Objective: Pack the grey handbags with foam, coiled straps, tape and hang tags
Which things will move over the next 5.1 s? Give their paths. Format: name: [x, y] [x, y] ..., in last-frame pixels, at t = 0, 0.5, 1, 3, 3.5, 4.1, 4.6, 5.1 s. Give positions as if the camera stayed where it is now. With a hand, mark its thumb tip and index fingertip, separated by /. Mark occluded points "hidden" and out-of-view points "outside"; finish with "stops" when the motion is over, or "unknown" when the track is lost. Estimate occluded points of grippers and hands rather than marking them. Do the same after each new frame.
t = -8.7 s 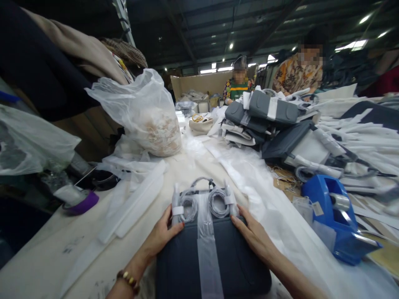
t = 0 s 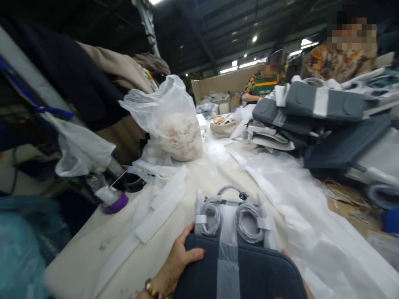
grey handbag with coiled straps: [234, 266] [227, 248] [227, 248] [217, 202] [222, 210] [209, 223] [209, 227] [219, 230]
white foam strip: [161, 208] [163, 205] [147, 261] [195, 216] [202, 222] [190, 234] [188, 233] [194, 219]
left hand: [206, 250]/[200, 224] [162, 219]/[161, 207] [136, 245]/[145, 250] [197, 216]/[200, 218] [206, 213]/[206, 215] [196, 235]/[193, 236] [185, 265]/[181, 283] [192, 255]/[189, 253]

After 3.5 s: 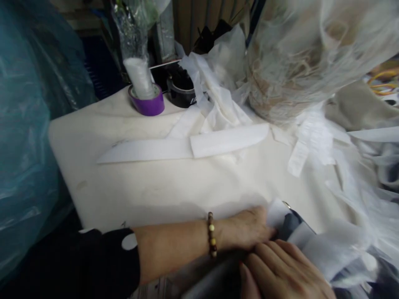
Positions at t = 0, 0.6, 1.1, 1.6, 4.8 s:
grey handbag with coiled straps: [312, 262] [280, 260] [278, 268] [287, 292] [226, 224]
white foam strip: [256, 237] [229, 245] [230, 244] [264, 240] hidden
left hand: [272, 232]/[271, 235] [239, 248]/[241, 255] [213, 291]/[196, 298] [223, 271]/[222, 268] [374, 272]/[359, 273]

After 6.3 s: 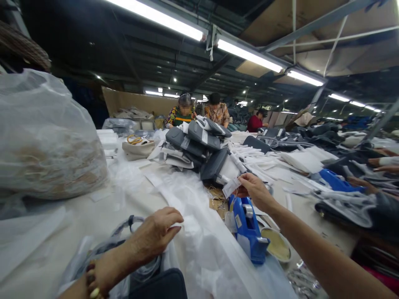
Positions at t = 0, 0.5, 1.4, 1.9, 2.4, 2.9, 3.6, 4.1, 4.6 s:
hang tag with string: [232, 188] [217, 202] [221, 264] [209, 272] [231, 294] outside outside outside [178, 277]
left hand: [177, 227]/[184, 227] [216, 224]/[220, 225] [210, 244]/[209, 248] [194, 236]/[192, 244] [195, 230]/[189, 234] [189, 227]/[182, 229] [204, 246]/[201, 253] [192, 252]/[188, 261] [177, 225]/[173, 232]
right hand: [237, 179]/[238, 182] [225, 188]/[228, 192] [238, 241]/[234, 243] [238, 257]/[237, 254] [226, 269]/[220, 246] [224, 296]/[212, 252] [186, 281]/[185, 270] outside/[175, 289] [169, 286]/[165, 263]

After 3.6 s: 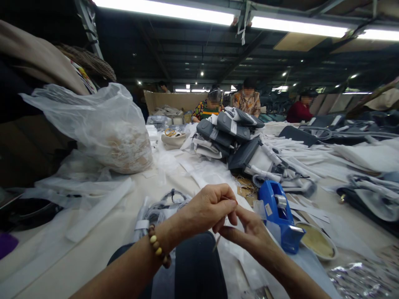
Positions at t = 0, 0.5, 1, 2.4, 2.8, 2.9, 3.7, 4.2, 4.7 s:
grey handbag with coiled straps: [171, 257] [171, 257] [171, 257] [174, 234] [173, 206] [177, 200] [173, 231] hidden hidden
hang tag with string: [218, 241] [212, 256] [216, 226] [183, 195] hidden hidden hidden hidden hidden
left hand: [238, 205]/[235, 209] [228, 207]/[226, 211] [215, 190]/[212, 193] [184, 196]/[180, 192] unknown
right hand: [222, 228]/[221, 223] [217, 243]/[213, 235] [208, 232]/[203, 219] [186, 189]/[189, 192] [182, 196]/[183, 198] [184, 195]/[184, 196] [177, 197]/[183, 198] [186, 192]/[187, 196] [174, 194]/[180, 196]

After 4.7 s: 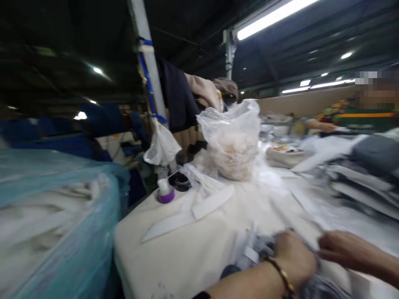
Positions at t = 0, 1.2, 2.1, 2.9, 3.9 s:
hang tag with string: hidden [324, 254] [318, 259] [318, 267] [332, 229]
right hand: [300, 246]/[317, 261] [343, 257]/[329, 255] [323, 271]/[310, 265] [322, 244]/[333, 256] [345, 241]/[340, 251]

